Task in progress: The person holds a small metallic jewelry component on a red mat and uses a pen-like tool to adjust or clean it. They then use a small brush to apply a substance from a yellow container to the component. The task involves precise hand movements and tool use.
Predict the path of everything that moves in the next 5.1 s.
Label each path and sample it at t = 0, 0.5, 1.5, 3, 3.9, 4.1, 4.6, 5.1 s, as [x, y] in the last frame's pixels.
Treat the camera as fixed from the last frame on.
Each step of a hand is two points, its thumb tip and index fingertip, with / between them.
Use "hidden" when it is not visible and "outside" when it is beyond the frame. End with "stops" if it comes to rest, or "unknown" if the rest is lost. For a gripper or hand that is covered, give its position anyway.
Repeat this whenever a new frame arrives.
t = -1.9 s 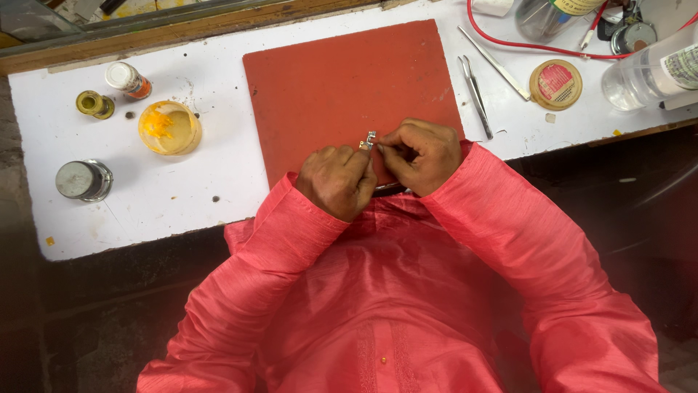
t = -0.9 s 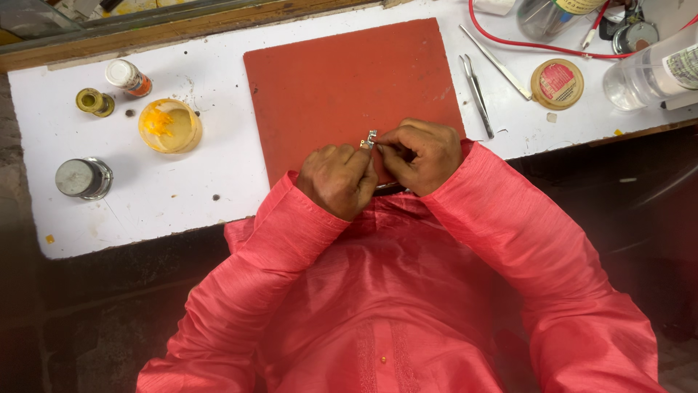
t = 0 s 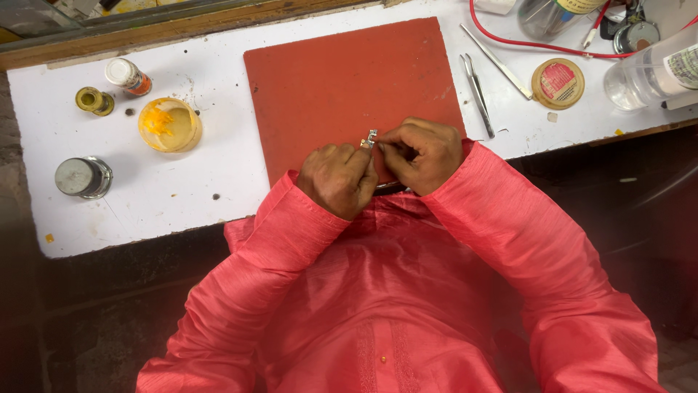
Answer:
thin scalpel blade: [378, 142] [378, 142] [386, 126] [381, 140] [382, 142] [381, 140] [386, 130] [384, 133]
left hand: [366, 164]/[362, 167] [367, 163]/[362, 165] [363, 156]/[356, 144] [358, 145]/[356, 141] [351, 152]/[364, 140] [357, 147]/[360, 139] stops
right hand: [385, 145]/[382, 139] [386, 141]/[385, 137] [393, 129]/[397, 126] [393, 146]/[390, 140] [391, 147]/[390, 140] [390, 146]/[389, 141] [400, 131]/[394, 126] [399, 132]/[390, 125]

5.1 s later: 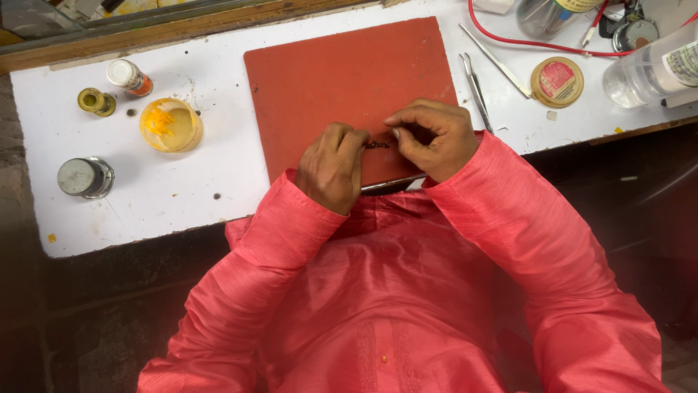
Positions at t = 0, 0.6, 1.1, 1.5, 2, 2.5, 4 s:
right hand: [399, 132]/[390, 124] [396, 130]/[387, 104] [392, 129]/[392, 118] stops

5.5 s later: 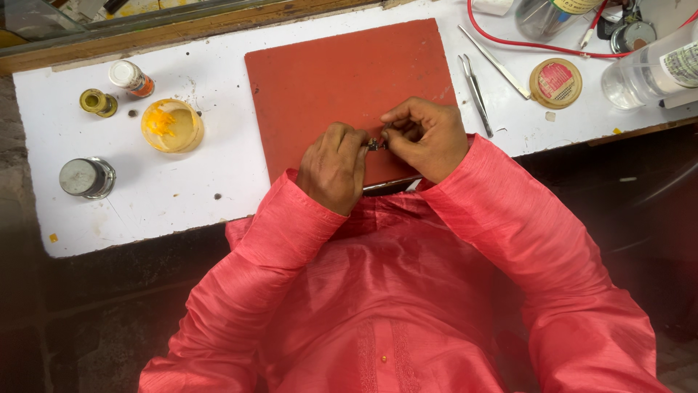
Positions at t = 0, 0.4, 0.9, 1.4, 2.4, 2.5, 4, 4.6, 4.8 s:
left hand: [362, 147]/[365, 139] [362, 147]/[363, 140] [369, 150]/[353, 155] [367, 157]/[367, 153] stops
right hand: [388, 133]/[386, 122] [394, 128]/[397, 122] [402, 133]/[398, 123] [393, 142]/[393, 138] [393, 146]/[395, 143] [394, 146]/[395, 142] [386, 149]/[393, 147] [391, 144]/[396, 144] [391, 143]/[396, 144]

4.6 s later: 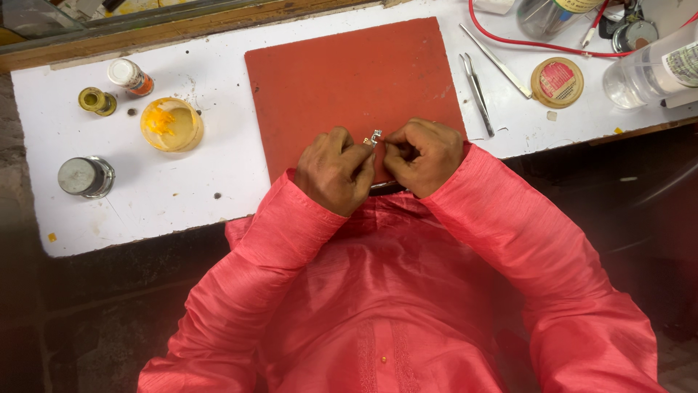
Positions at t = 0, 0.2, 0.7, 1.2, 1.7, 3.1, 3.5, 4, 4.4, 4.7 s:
small metallic circuit board: [373, 139] [373, 138] [373, 138] [373, 138] [373, 139] [368, 139] [358, 138] [361, 140] [362, 141] [367, 140]
thin scalpel blade: [382, 142] [382, 140] [382, 141] [383, 141] [381, 144] [414, 106] stops
black soldering iron: hidden hidden hidden hidden hidden hidden outside outside [649, 155] [565, 172]
left hand: [367, 157]/[369, 150] [367, 157]/[368, 150] [367, 158]/[369, 152] [367, 157]/[367, 152] [367, 153]/[364, 151] [355, 143]/[355, 128] [343, 138]/[340, 137] [349, 144]/[347, 134] [352, 144]/[349, 133] [354, 145]/[353, 136]
right hand: [391, 143]/[396, 143] [391, 143]/[396, 143] [393, 144]/[396, 143] [392, 145]/[397, 143] [390, 147]/[396, 146] [474, 101]/[488, 102] outside unknown

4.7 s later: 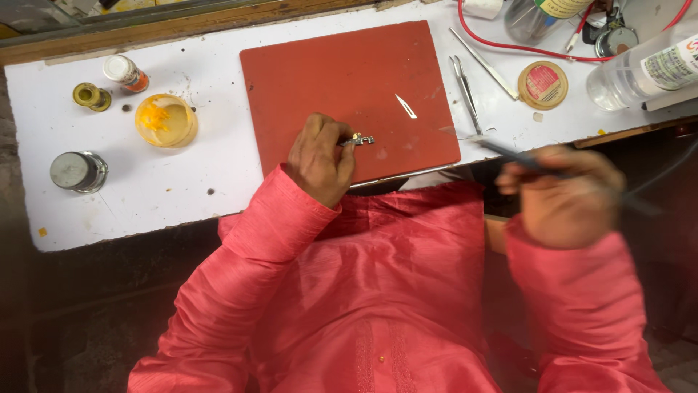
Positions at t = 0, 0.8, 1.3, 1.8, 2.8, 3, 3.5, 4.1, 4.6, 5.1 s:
black soldering iron: [551, 171] [640, 213] [686, 234] [473, 184] [460, 178] stops
right hand: [588, 182]/[561, 164] outside outside [438, 173]/[435, 155] [414, 160]/[415, 153] [414, 159]/[415, 153] [415, 158]/[415, 151] stops

